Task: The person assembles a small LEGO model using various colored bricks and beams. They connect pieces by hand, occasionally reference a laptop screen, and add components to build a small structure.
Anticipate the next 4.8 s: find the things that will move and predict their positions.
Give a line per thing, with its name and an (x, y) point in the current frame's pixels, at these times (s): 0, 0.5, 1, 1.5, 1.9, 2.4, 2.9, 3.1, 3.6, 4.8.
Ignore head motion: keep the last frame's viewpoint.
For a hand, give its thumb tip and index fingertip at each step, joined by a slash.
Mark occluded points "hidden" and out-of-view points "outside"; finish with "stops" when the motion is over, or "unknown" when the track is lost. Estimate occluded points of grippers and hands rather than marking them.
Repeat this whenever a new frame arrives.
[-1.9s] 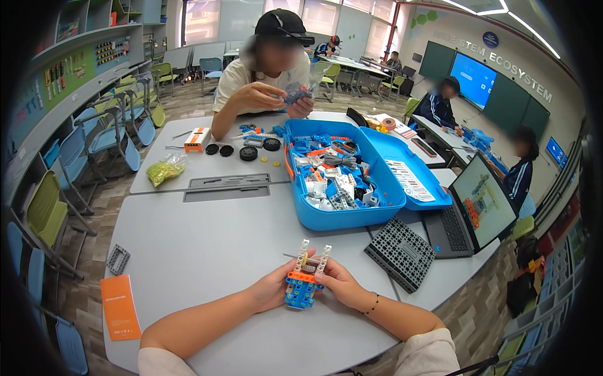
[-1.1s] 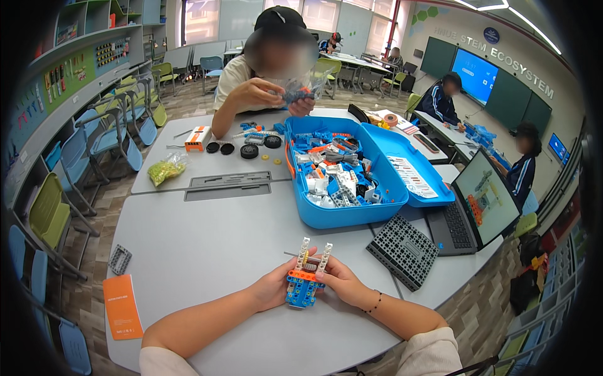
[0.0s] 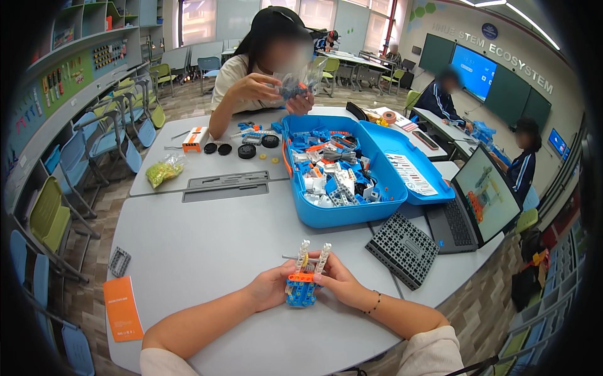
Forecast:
blue and orange LEGO model with white beams: (302, 281) (296, 280) (295, 289) (291, 291) (293, 291) (293, 291) (294, 290) (297, 290) (287, 283) (286, 288)
left hand: (296, 264)/(311, 260) (286, 253)/(313, 267) (293, 262)/(316, 280) (294, 270)/(313, 276) (296, 267)/(314, 277) (296, 267)/(316, 280) (295, 265)/(315, 279) (296, 262)/(317, 275) (245, 224)/(259, 218) (248, 157)/(258, 130)
right hand: (313, 276)/(307, 254) (310, 283)/(304, 260) (307, 293)/(300, 269) (305, 293)/(297, 269) (306, 290)/(297, 269) (307, 290)/(298, 271) (307, 288)/(299, 269) (310, 280)/(298, 267) (300, 270)/(290, 263) (298, 278)/(288, 269)

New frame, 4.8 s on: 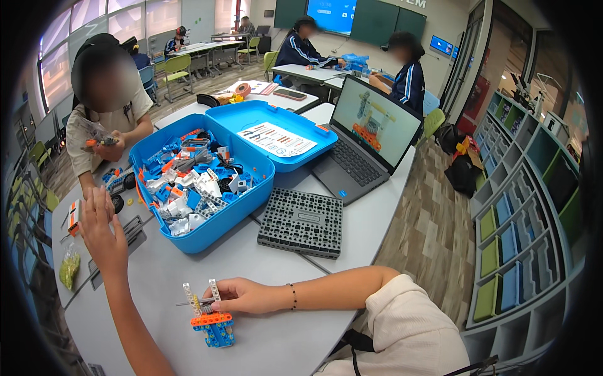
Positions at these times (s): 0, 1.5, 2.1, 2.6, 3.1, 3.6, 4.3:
blue and orange LEGO model with white beams: (212, 322) (223, 310) (214, 292) (214, 268) (217, 269) (216, 268) (222, 265)
small gray gear: hidden (147, 208) (152, 213) (171, 229) (182, 239) stops
left hand: (108, 217)/(100, 187) (152, 217)/(129, 184) (153, 224)/(147, 201) (173, 236)/(173, 221) (184, 245)/(181, 238) (183, 246)/(178, 238) (192, 249)/(185, 235)
right hand: (213, 308)/(203, 303) (223, 293)/(214, 289) (216, 273)/(206, 270) (218, 251)/(210, 247) (221, 250)/(212, 246) (222, 250)/(213, 247) (228, 246)/(220, 243)

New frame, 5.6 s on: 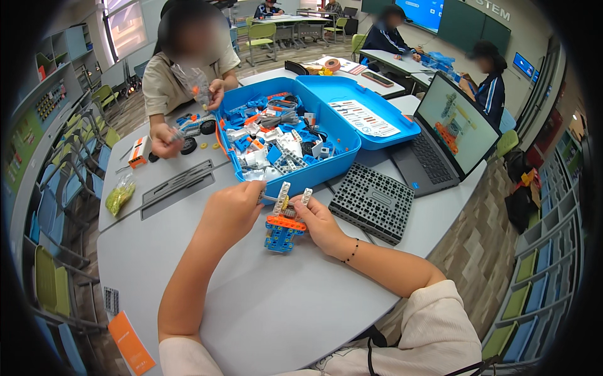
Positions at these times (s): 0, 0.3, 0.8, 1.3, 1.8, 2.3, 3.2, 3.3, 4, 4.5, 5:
left hand: (259, 206)/(260, 189) (264, 206)/(267, 188) (263, 204)/(263, 189) (261, 204)/(260, 190) (261, 204)/(261, 189) (262, 205)/(262, 192) (262, 206)/(268, 187) (264, 209)/(269, 188) (266, 210)/(268, 190) (263, 214)/(265, 197) (261, 213)/(260, 210)
right hand: (297, 202)/(286, 204) (297, 202)/(289, 207) (294, 205)/(287, 208) (289, 209)/(286, 213) (289, 211)/(286, 214) (290, 211)/(286, 215) (299, 206)/(295, 210) (297, 207)/(293, 211) (299, 206)/(296, 210) (296, 210)/(294, 213) (293, 215)/(293, 216)

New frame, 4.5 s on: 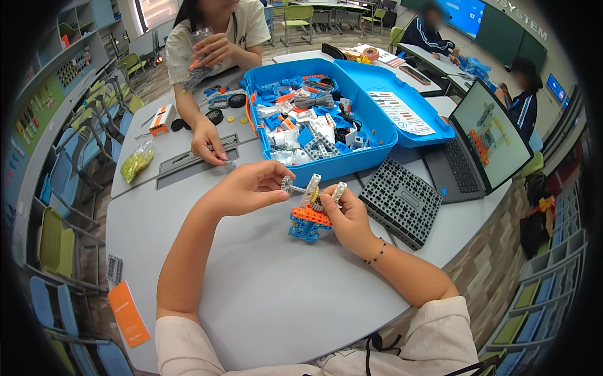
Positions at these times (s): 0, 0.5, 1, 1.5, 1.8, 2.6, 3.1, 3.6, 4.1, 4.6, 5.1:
small gray gear: (286, 184) (284, 189) (285, 189) (300, 195) (301, 192) (302, 189) (299, 190) (297, 190) (296, 193) stops
left hand: (287, 198)/(291, 181) (286, 198)/(285, 194) (288, 189)/(286, 197) (298, 181)/(297, 194) (292, 183)/(289, 191) (295, 190)/(289, 189) (293, 190)/(285, 191) (291, 190)/(284, 192) (290, 195)/(284, 194) (290, 194)/(285, 196) (280, 197)/(274, 194)
right hand: (322, 198)/(319, 201) (319, 204)/(318, 205) (319, 204)/(319, 204) (321, 199)/(318, 204) (323, 197)/(319, 200) (305, 226)/(314, 182) (304, 229)/(317, 178) (303, 228)/(314, 180) (304, 226)/(315, 180) (304, 228)/(315, 180) (299, 230)/(309, 181)

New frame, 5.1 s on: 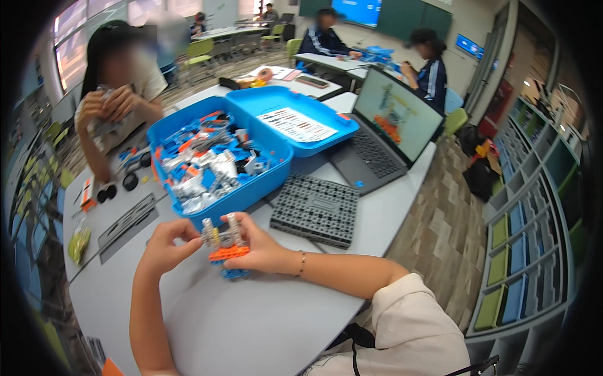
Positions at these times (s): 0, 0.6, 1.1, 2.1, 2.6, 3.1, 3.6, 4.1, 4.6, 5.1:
blue and orange LEGO model with white beams: (228, 254) (228, 254) (232, 257) (244, 256) (247, 253) (247, 254) (244, 256) (245, 256) (238, 259) hidden
small gray gear: (209, 236) (205, 238) (211, 240) (221, 239) hidden hidden hidden hidden hidden hidden
small gray gear: (151, 244) (151, 244) (151, 244) (151, 244) (151, 244) (152, 241) (207, 227) stops
left hand: (200, 243)/(195, 241) (199, 244)/(194, 242) (207, 247)/(200, 245) (216, 246)/(211, 246) (220, 244)/(216, 244) (159, 252)/(153, 235) (213, 235)/(212, 222) (215, 231)/(212, 227) (208, 234)/(207, 227) (207, 233)/(206, 229)
right hand: (227, 267)/(222, 219) (226, 267)/(217, 227) (224, 264)/(217, 240) (235, 231)/(224, 231) (238, 228)/(228, 224) (236, 230)/(226, 228) (235, 234)/(223, 231) (234, 234)/(223, 232) (228, 237)/(218, 234) unknown

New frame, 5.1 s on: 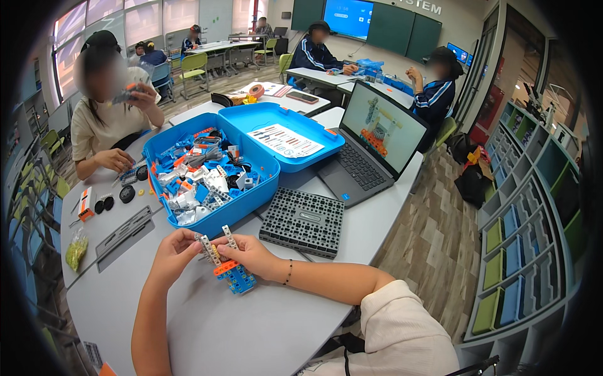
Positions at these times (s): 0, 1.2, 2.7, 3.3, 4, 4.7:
blue and orange LEGO model with white beams: hidden (215, 317) (189, 334) (185, 336) (186, 342) (184, 361)
small gray gear: (198, 238) (176, 290) (147, 306) (145, 304) (151, 305) (173, 325)
thin gray axle rod: hidden hidden hidden hidden (87, 244) (161, 308)
left hand: (201, 244)/(199, 240) (183, 293)/(182, 280) (156, 308)/(163, 301) (154, 309)/(161, 302) (156, 309)/(165, 303) (177, 328)/(187, 330)

